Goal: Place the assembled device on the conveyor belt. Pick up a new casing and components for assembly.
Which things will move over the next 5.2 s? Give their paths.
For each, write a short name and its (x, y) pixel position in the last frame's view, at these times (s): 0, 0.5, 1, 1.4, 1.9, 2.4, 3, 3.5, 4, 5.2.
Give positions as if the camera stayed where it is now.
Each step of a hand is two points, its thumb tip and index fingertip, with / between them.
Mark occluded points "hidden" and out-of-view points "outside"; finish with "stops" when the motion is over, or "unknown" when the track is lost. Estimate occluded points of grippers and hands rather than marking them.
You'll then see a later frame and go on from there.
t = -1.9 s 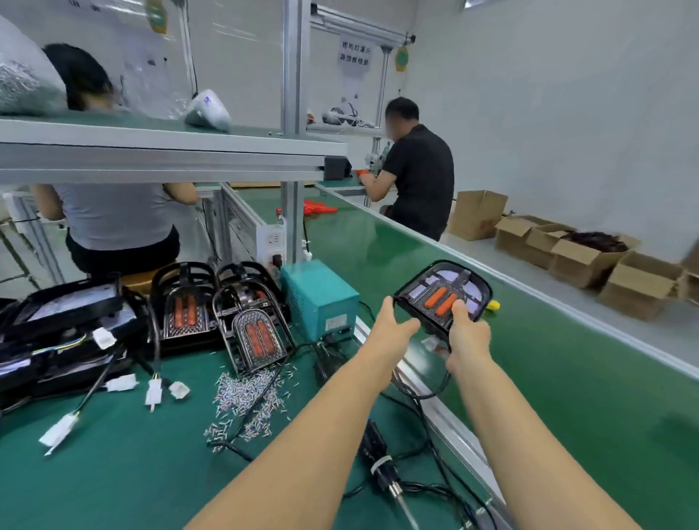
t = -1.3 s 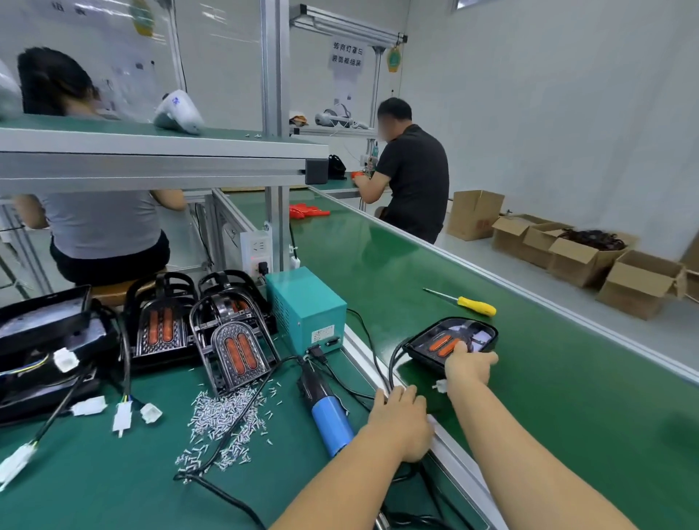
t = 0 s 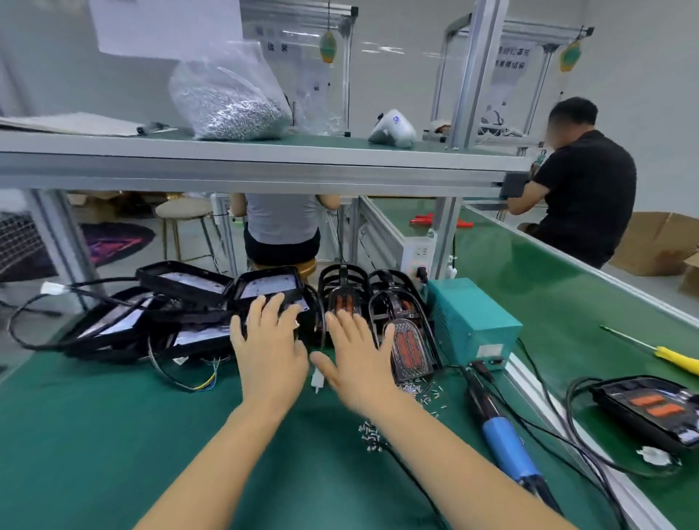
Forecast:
black casing with white LED board and cable: (268, 287) (266, 283) (281, 277) (264, 297) (304, 345) (287, 389) (273, 424) (289, 406) (296, 454) (310, 461)
left hand: (293, 337)/(293, 300) (263, 301)/(270, 295) (255, 321)/(271, 311) (242, 302)/(231, 296) (192, 336)/(212, 345) (215, 364)/(218, 371) (217, 313)/(239, 289) (210, 294)/(214, 288) (221, 297)/(220, 293) (217, 419)/(217, 409)
right hand: (313, 346)/(330, 307) (292, 300)/(309, 281) (301, 290)/(299, 293) (293, 327)/(281, 299) (307, 372)/(298, 361) (295, 408)/(282, 402) (285, 443)/(299, 424) (196, 373)/(218, 376) (188, 446)/(204, 454) (353, 437)/(361, 445)

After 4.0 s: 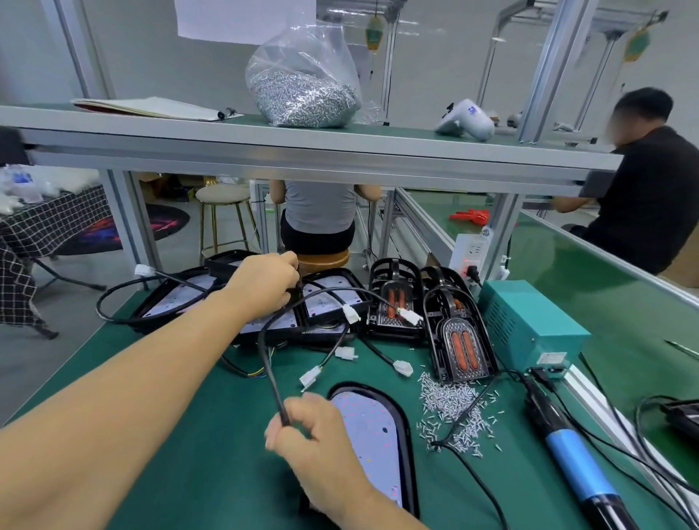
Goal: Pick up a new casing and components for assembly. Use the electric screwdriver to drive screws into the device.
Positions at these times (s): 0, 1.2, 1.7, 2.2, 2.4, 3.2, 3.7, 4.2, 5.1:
black casing with white LED board and cable: (369, 448) (377, 464) (370, 465) (368, 454) (369, 453) (346, 449) (351, 464) (343, 464) (363, 461)
black cover insert with orange strips: (459, 339) (459, 339) (457, 332) (459, 316) (432, 306) (354, 432) (357, 462) (348, 462) (374, 459)
blue and black electric screwdriver: (573, 457) (573, 457) (573, 457) (573, 457) (573, 457) (573, 457) (573, 457) (573, 457) (658, 387)
left hand: (287, 285)/(286, 281) (289, 405)/(285, 395) (327, 443)/(321, 415) (332, 429)/(333, 417) (331, 405)/(345, 409) (320, 400)/(341, 395) (330, 418)/(340, 414) (274, 434)/(263, 393) (428, 403)/(436, 410)
right hand: (275, 430)/(284, 438) (422, 437)/(431, 446) (433, 351)/(487, 311) (432, 339)/(489, 294) (401, 337)/(445, 291) (311, 461)/(387, 382) (396, 429)/(381, 399) (477, 411)/(476, 384) (606, 392)/(597, 365)

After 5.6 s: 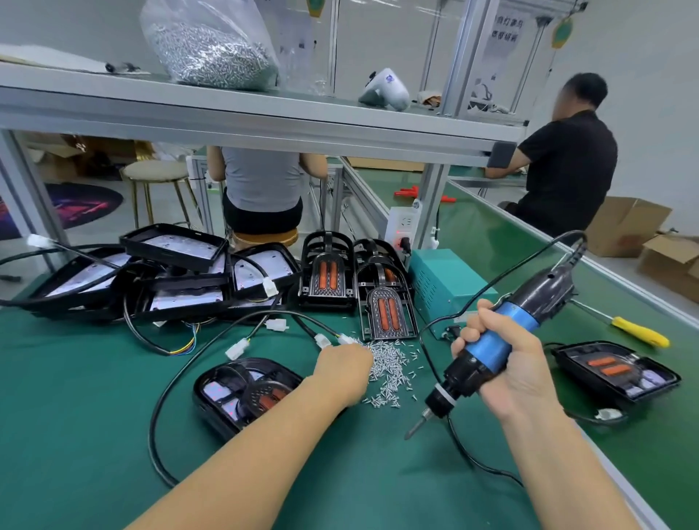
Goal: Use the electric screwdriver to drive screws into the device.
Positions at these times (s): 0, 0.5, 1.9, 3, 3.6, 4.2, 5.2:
black casing with white LED board and cable: (257, 402) (257, 402) (257, 402) (281, 423) (276, 422) (277, 420) (269, 428)
black cover insert with orange strips: (265, 399) (265, 399) (265, 399) (282, 423) (275, 422) (274, 418) (256, 427)
blue and black electric screwdriver: (502, 337) (499, 315) (427, 305) (359, 299) (326, 296) (317, 294) (327, 295)
small silver screw: hidden (321, 346) (300, 365) (262, 377) (248, 386) hidden hidden
left hand: (338, 362)/(343, 338) (322, 352)/(325, 341) (293, 369)/(301, 365) (255, 401)/(245, 381) (255, 402)/(246, 377) (254, 403)/(249, 377) (240, 402)/(248, 380)
right hand: (476, 316)/(479, 305) (479, 282)/(488, 265) (413, 278)/(428, 256) (342, 289)/(358, 266) (311, 289)/(323, 263) (300, 286)/(316, 263) (311, 285)/(325, 271)

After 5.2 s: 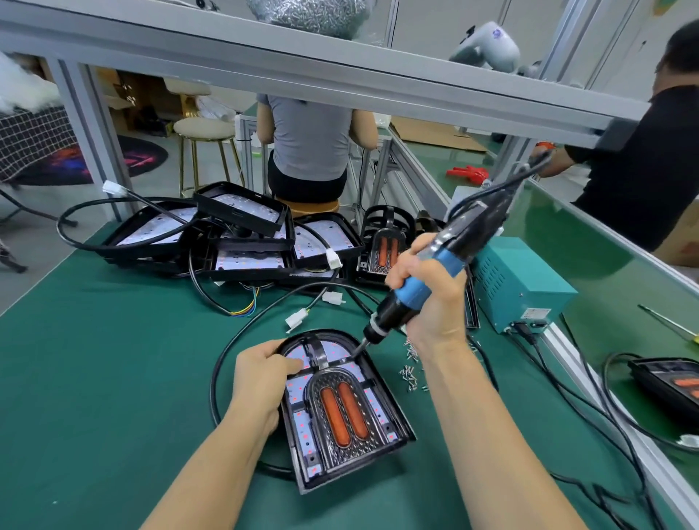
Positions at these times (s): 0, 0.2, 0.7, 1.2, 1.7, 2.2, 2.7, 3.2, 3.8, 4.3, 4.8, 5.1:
black casing with white LED board and cable: (341, 407) (337, 395) (339, 374) (339, 389) (339, 389) (339, 389) (339, 389) (339, 389) (339, 389) (338, 378) (341, 383) (340, 384)
black cover insert with orange strips: (343, 409) (344, 395) (361, 375) (389, 406) (389, 406) (389, 406) (389, 406) (389, 406) (389, 406) (353, 384) (358, 391) (355, 392)
blue and black electric screwdriver: (429, 279) (485, 256) (570, 285) (582, 292) (597, 299) (631, 295) (585, 299) (579, 300) (572, 309) (532, 308) (515, 317) (504, 321)
small silver screw: hidden hidden hidden hidden hidden (408, 344) (385, 357) (384, 358) (393, 355) (396, 361) (398, 378) hidden
left hand: (300, 372)/(310, 353) (288, 366)/(289, 341) (288, 358)/(278, 313) (417, 356)/(418, 363) (418, 367)/(423, 380) (405, 349)/(409, 338) (384, 372)/(387, 354) (382, 368)/(387, 354) (315, 328)/(282, 296) (314, 356)/(303, 347) (320, 357)/(301, 332) (319, 356)/(300, 333)
right hand: (398, 265)/(414, 250) (455, 232)/(473, 223) (554, 249)/(566, 249) (550, 255)/(572, 251) (562, 260)/(593, 258) (609, 253)/(635, 245) (564, 259)/(583, 249) (556, 263)/(576, 253) (552, 273)/(569, 267) (505, 278)/(527, 268) (479, 293)/(503, 280) (470, 296)/(495, 286)

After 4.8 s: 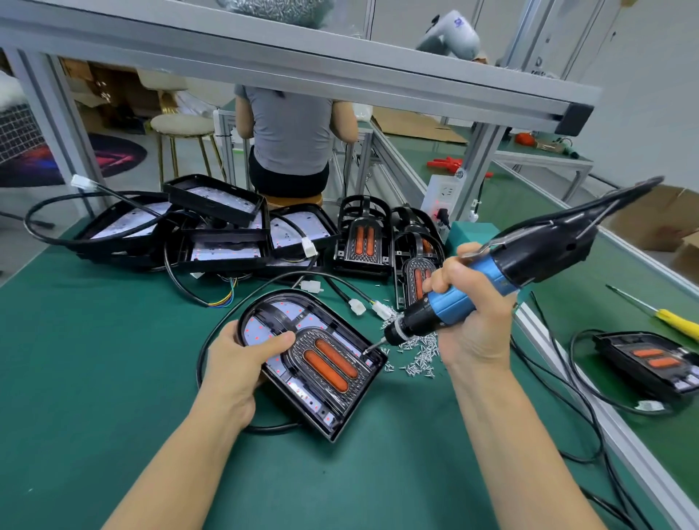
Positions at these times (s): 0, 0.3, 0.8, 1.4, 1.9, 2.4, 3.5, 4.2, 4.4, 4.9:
black cover insert with orange strips: (321, 363) (320, 365) (321, 363) (322, 362) (319, 359) (315, 353) (321, 349) (321, 349) (321, 349) (311, 350)
blue and black electric screwdriver: (472, 290) (462, 294) (453, 294) (448, 289) (446, 287) (512, 274) (514, 292) (514, 263) (459, 263) (391, 265)
small silver screw: hidden hidden hidden hidden hidden hidden hidden (338, 322) (311, 330) (274, 340)
left hand: (294, 340)/(277, 318) (293, 340)/(276, 318) (294, 341)/(275, 321) (295, 339)/(277, 320) (288, 341)/(271, 329) (281, 326)/(257, 289) (395, 337)/(393, 336) (337, 331)/(338, 322) (308, 338)/(308, 329) (237, 342)/(250, 343)
right hand: (439, 269)/(460, 255) (431, 273)/(452, 261) (422, 287)/(426, 249) (417, 274)/(435, 249) (418, 271)/(440, 252) (500, 243)/(520, 234) (489, 257)/(506, 248) (520, 219)/(530, 220) (457, 219)/(475, 221) (376, 225)/(396, 220)

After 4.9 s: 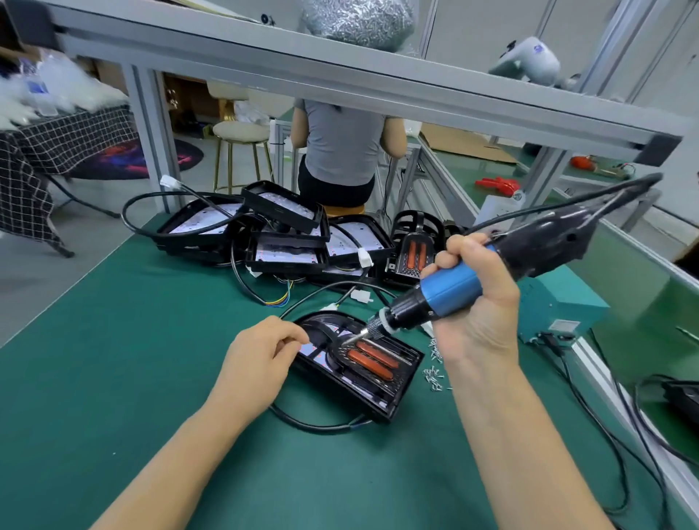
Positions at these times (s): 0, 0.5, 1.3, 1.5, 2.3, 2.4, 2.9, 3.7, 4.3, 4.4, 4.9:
black cover insert with orange strips: (366, 358) (359, 359) (369, 356) (384, 362) (384, 362) (384, 362) (384, 362) (376, 360) (378, 364) (377, 369) (377, 358)
blue and black electric screwdriver: (464, 284) (384, 286) (485, 288) (568, 300) (620, 327) (618, 323) (533, 295) (491, 313) (490, 320) (487, 322) (561, 308)
small silver screw: (343, 344) (306, 357) hidden hidden hidden hidden hidden hidden hidden hidden hidden
small silver screw: hidden hidden hidden hidden (448, 334) (427, 340) (368, 351) (395, 385) hidden hidden hidden
left hand: (295, 342)/(309, 345) (284, 352)/(299, 348) (323, 323)/(337, 323) (410, 318)/(422, 319) (441, 333)/(451, 336) (421, 345)/(429, 343) (367, 355)/(364, 344) (373, 373)/(382, 378) (376, 358)/(391, 359) (380, 353)/(395, 358) (374, 306)/(389, 310)
right hand: (452, 244)/(474, 241) (357, 257)/(376, 249) (473, 251)/(495, 236) (544, 256)/(580, 252) (611, 280)/(647, 288) (618, 275)/(643, 281) (542, 247)/(547, 246) (472, 272)/(488, 258) (468, 279)/(487, 267) (465, 282)/(485, 272) (517, 276)/(541, 274)

